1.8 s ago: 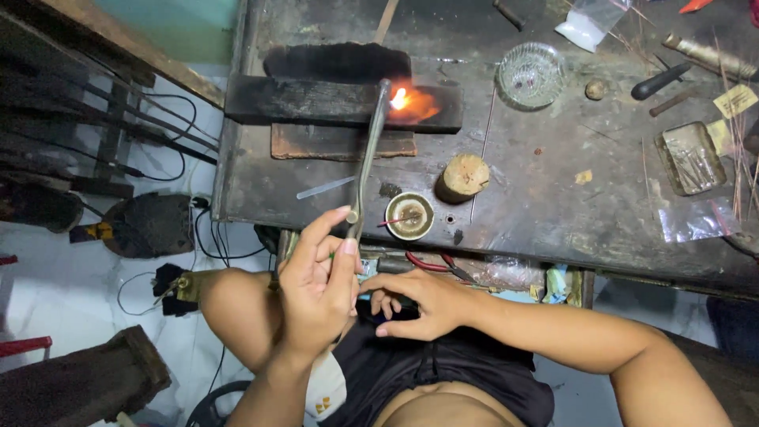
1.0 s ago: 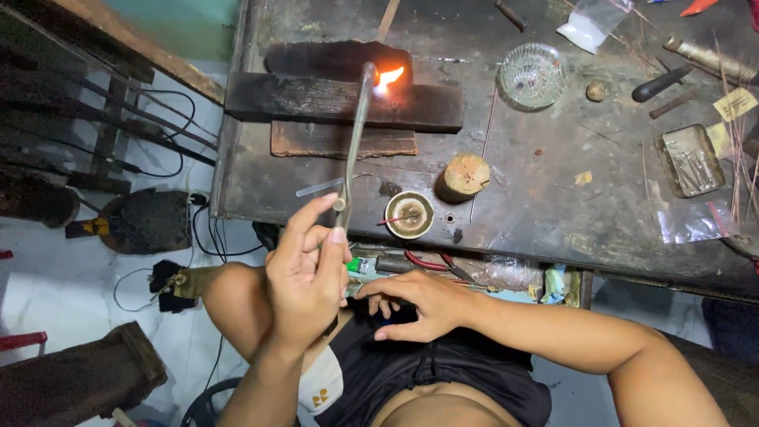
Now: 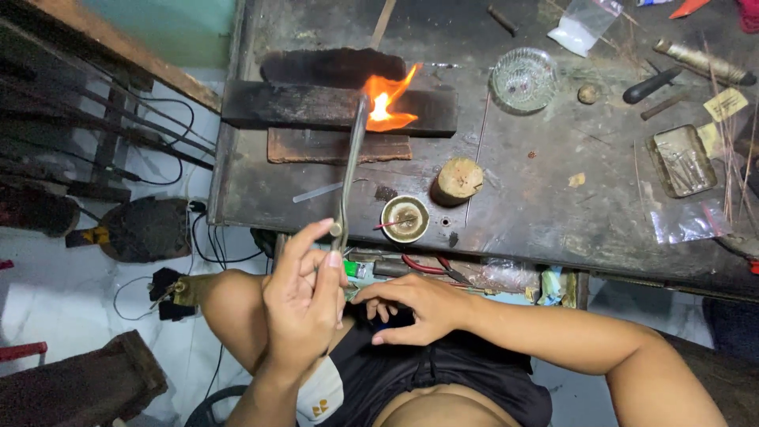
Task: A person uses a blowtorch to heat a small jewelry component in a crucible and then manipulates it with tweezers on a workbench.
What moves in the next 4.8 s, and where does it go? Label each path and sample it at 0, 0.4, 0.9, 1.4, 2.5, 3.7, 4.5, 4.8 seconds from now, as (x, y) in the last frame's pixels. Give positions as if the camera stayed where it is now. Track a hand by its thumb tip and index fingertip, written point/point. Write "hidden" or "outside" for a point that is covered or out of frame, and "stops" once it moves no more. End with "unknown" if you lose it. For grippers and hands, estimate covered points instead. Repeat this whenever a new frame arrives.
metal blowtorch: (346, 193) (373, 181) (363, 196) (350, 186) (351, 193) (347, 191) (357, 195) (354, 184)
left hand: (335, 258)/(331, 224) (359, 245)/(357, 211) (354, 258)/(350, 226) (341, 251)/(336, 222) (342, 257)/(340, 223) (340, 254)/(335, 223) (346, 259)/(342, 229) (342, 248)/(341, 215)
right hand: (374, 342)/(353, 302) (369, 380)/(335, 326) (373, 382)/(341, 334) (373, 383)/(334, 334) (374, 388)/(333, 332) (376, 389)/(333, 330) (376, 387)/(344, 338) (381, 385)/(336, 322)

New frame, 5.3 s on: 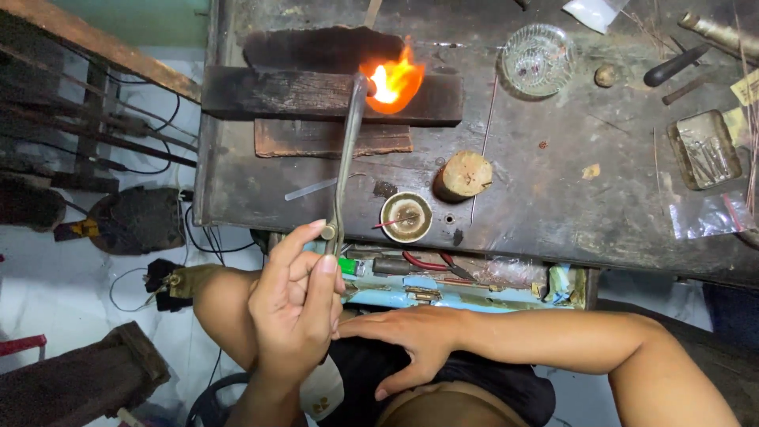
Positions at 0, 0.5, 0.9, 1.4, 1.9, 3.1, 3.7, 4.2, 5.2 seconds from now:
metal blowtorch: (339, 191) (339, 187) (345, 181) (345, 179) (343, 180) (352, 176) outside (169, 70) hidden
left hand: (329, 264)/(321, 226) (327, 261)/(316, 225) (332, 249)/(327, 212) (332, 246)/(329, 211) (331, 247)/(325, 213) (339, 236)/(339, 203) outside (161, 99)/(160, 98) (322, 191)/(321, 186)
right hand: (382, 397)/(331, 334) (383, 393)/(332, 333) (382, 394)/(329, 332) (379, 392)/(328, 331) (379, 392)/(328, 330) (378, 397)/(334, 340) (364, 352)/(358, 330) (365, 310)/(356, 288) (366, 315)/(357, 290)

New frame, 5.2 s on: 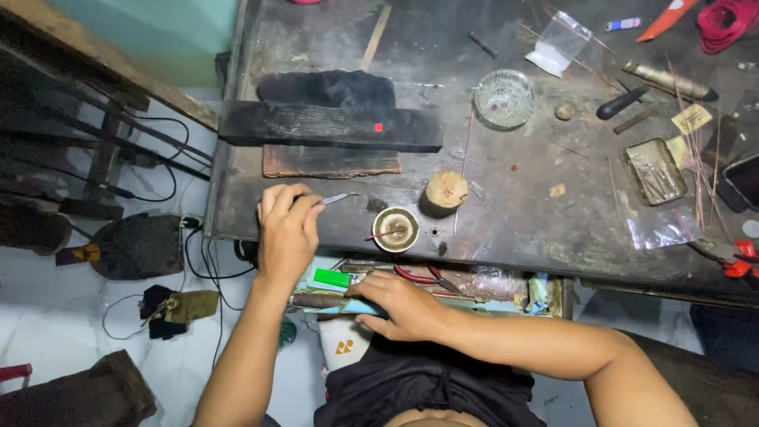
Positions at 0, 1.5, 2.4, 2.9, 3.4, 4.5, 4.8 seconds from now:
curved steel tweezers: (327, 200) (362, 152) (467, 95) (320, 194) (293, 198) stops
tiny metal jewelry bead: (378, 127) (380, 129) (495, 107) (495, 107) (495, 107) hidden hidden
thin red applicator stick: (382, 235) (382, 235) (382, 235) (382, 235) (380, 235) (353, 225) (361, 215)
small copper jewelry piece: (514, 167) (514, 167) (514, 167) (514, 167) (514, 167) (514, 171) (486, 235)
blue-lined tool drawer: (421, 287) (422, 288) (418, 287) (421, 293) (417, 321) stops
left hand: (320, 205)/(320, 201) (352, 162)/(355, 159) (461, 100)/(448, 111) (312, 201)/(316, 190) (369, 250)/(367, 235) (345, 243)/(343, 246) (360, 249)/(369, 229)
right hand: (358, 319)/(350, 296) (361, 316)/(353, 297) (364, 318)/(354, 298) (405, 330)/(407, 298) (415, 395)/(417, 367) (518, 178)/(517, 166) (490, 238)/(487, 229)

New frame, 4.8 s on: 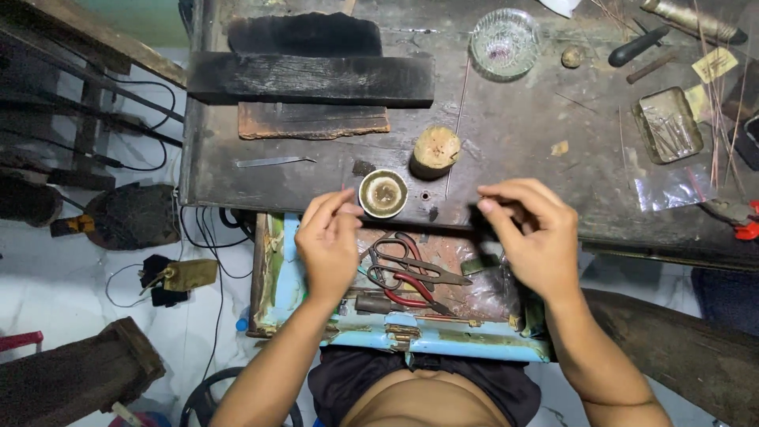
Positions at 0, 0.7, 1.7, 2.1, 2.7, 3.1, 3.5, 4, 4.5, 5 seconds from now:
small round metal cup: (383, 193) (386, 175) (382, 187) (382, 203) (387, 197) stops
thin red applicator stick: (346, 177) (366, 142) (366, 142) (366, 142) (356, 186) (366, 190) (369, 188) (371, 186) (373, 188) (385, 201)
small copper jewelry piece: (480, 197) (467, 209) (463, 208) (452, 210) (422, 200) stops
left hand: (346, 214)/(356, 193) (404, 197)/(372, 155) (399, 213)/(370, 168) (403, 229)/(369, 188) (347, 194)/(359, 183) (356, 192)/(360, 188) (358, 192)/(361, 190) (361, 188)/(359, 191) (363, 188)/(362, 192) (378, 202)/(382, 204)
right hand: (485, 201)/(482, 191) (472, 205)/(471, 198) (468, 208)/(468, 195) (456, 211)/(456, 200) (424, 203)/(422, 188) (423, 203)/(423, 192) (425, 201)/(424, 191) (427, 201)/(427, 192) (427, 202)/(429, 194) (421, 203)/(425, 195)

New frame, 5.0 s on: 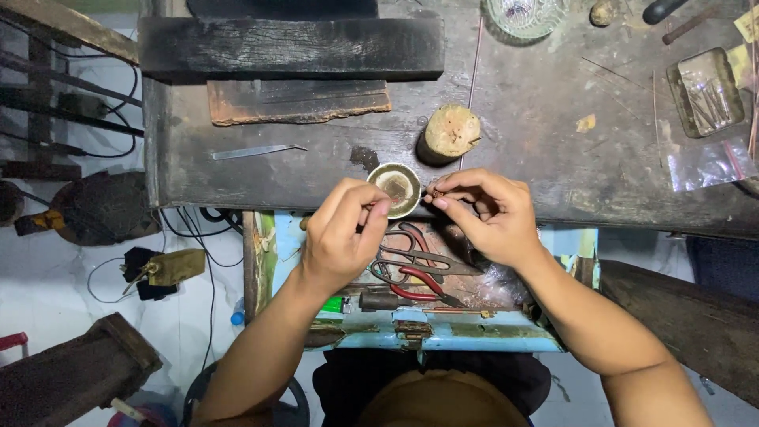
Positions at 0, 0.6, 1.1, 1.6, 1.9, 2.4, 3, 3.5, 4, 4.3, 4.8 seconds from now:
thin red applicator stick: (396, 200) (400, 200) (402, 199) (400, 199) (395, 197) (376, 183) (397, 198) stops
left hand: (386, 200)/(390, 201) (391, 197)/(395, 198) (393, 199)/(395, 198) (393, 200)/(396, 199) (387, 201)/(391, 200) (365, 183)/(364, 187) (385, 198)/(388, 201) (392, 199)/(394, 199) stops

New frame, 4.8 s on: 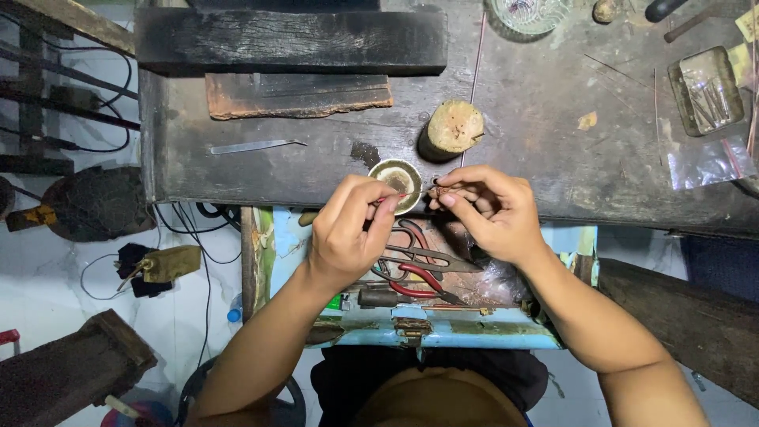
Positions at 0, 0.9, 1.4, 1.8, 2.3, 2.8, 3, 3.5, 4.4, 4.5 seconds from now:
thin red applicator stick: (406, 195) (381, 180) (385, 188) (404, 197) (404, 197) (405, 198) (406, 198) (380, 186) (400, 201) (401, 201)
left hand: (395, 195)/(397, 194) (366, 179)/(365, 183) (374, 184)/(374, 191) (392, 196)/(396, 197) (393, 195)/(396, 196) (396, 196)/(397, 196) (396, 198)/(400, 197) (369, 186)/(370, 190) (389, 199)/(392, 202) (392, 200)/(395, 203)

